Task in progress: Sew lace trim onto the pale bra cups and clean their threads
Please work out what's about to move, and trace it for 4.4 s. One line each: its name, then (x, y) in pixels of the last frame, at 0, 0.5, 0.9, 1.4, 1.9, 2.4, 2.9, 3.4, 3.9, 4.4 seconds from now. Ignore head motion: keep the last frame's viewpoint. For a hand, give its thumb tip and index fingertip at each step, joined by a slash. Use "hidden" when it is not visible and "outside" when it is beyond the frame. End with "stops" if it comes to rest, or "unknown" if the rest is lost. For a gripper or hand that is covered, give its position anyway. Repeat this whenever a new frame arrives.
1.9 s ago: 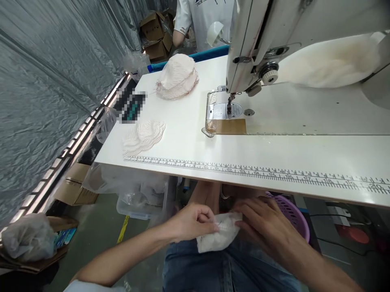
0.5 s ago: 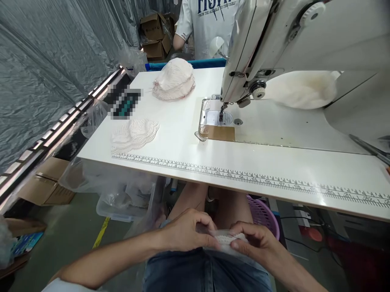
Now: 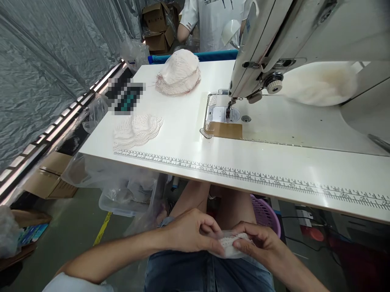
pale mesh bra cup with lace trim: (230, 244) (226, 249) (227, 251) (232, 251) (232, 251) (234, 251) (236, 255) (233, 254) stops
left hand: (230, 254)/(224, 243) (224, 248)/(224, 247) (224, 248)/(225, 250) (227, 263)/(228, 254) (227, 260)/(227, 255) (233, 258)/(230, 252) (238, 268)/(228, 257) (234, 265)/(225, 258) (233, 261)/(223, 258) (234, 262)/(223, 259)
right hand: (232, 243)/(229, 243) (233, 245)/(227, 245) (235, 255)/(230, 248) (240, 245)/(237, 247) (245, 240)/(242, 245) (235, 249)/(234, 253) (233, 254)/(237, 259) (233, 258)/(235, 256) (234, 254)/(239, 260) (232, 251)/(237, 254)

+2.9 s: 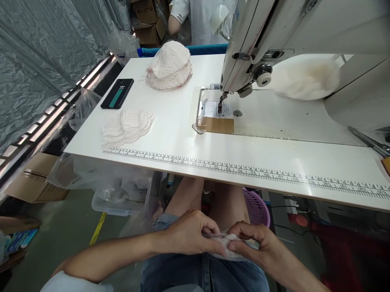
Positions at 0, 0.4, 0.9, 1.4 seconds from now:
left hand: (230, 258)/(221, 248) (226, 255)/(218, 249) stops

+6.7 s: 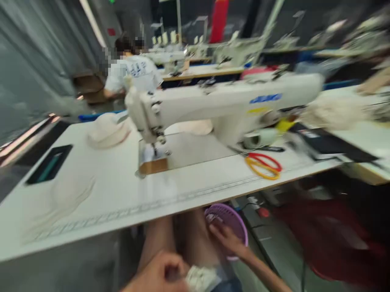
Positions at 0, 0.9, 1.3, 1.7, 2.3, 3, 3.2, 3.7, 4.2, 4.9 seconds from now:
pale mesh bra cup with lace trim: (201, 278) (180, 277) (177, 285) (179, 284) (176, 290) (177, 283) (178, 285) (175, 289) outside outside
left hand: (197, 270)/(189, 269) (178, 285)/(171, 289) (181, 291)/outside outside outside outside outside outside outside outside/(179, 291)
right hand: (207, 227)/(204, 226) (174, 282)/(183, 282) (177, 275)/(184, 279) (175, 283)/(181, 284) (177, 281)/(186, 282) (172, 287)/(183, 287) (173, 286)/(184, 286) (174, 287)/(186, 288) (179, 284)/(182, 278) (177, 274)/(187, 283)

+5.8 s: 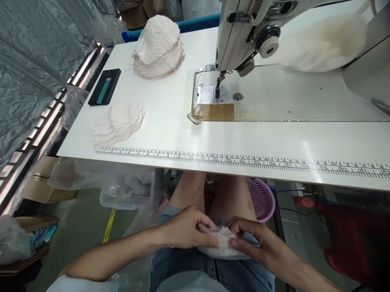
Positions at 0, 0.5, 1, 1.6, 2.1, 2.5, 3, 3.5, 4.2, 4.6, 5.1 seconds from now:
pale mesh bra cup with lace trim: (224, 243) (225, 242) (221, 241) (219, 238) (222, 237) (219, 241) (222, 241) (216, 237) (235, 220) (241, 229) (240, 222)
left hand: (224, 248)/(221, 241) (225, 248)/(222, 239) (226, 247)/(223, 238) (217, 250)/(218, 241) (228, 248)/(219, 241) (226, 247)/(217, 240) (224, 247)/(215, 239) (222, 234)/(213, 230) (213, 144)/(216, 118) (263, 234)/(242, 214) (259, 233)/(239, 221)
right hand: (228, 239)/(235, 246) (232, 230)/(231, 246) (222, 233)/(232, 239) (221, 234)/(225, 238) (218, 234)/(226, 244) (226, 239)/(227, 233) (229, 252)/(233, 239) (227, 234)/(227, 244) (254, 214)/(248, 221) (250, 217)/(251, 226) (273, 213)/(268, 225)

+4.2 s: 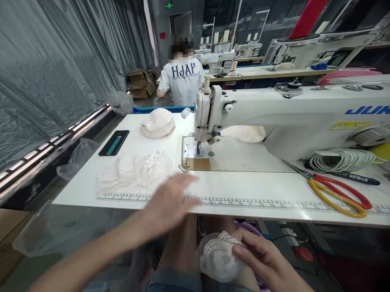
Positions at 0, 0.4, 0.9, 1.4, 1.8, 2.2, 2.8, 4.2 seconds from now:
pale mesh bra cup with lace trim: (219, 255) (226, 266) (225, 260) (224, 273) (223, 272) (225, 276) (228, 281) (229, 277)
left hand: (198, 189)/(198, 172) (239, 263)/(226, 252) (239, 268)/(225, 262) (241, 278)/(228, 272) (245, 284)/(226, 277) (239, 283)/(227, 277) outside/(229, 286) (236, 276)/(230, 283)
right hand: (230, 245)/(230, 257) (230, 251)/(235, 265) (244, 244)/(246, 260) (275, 264)/(263, 257) (236, 269)/(226, 267) (274, 262)/(267, 264) (245, 271)/(242, 286) (232, 269)/(239, 285)

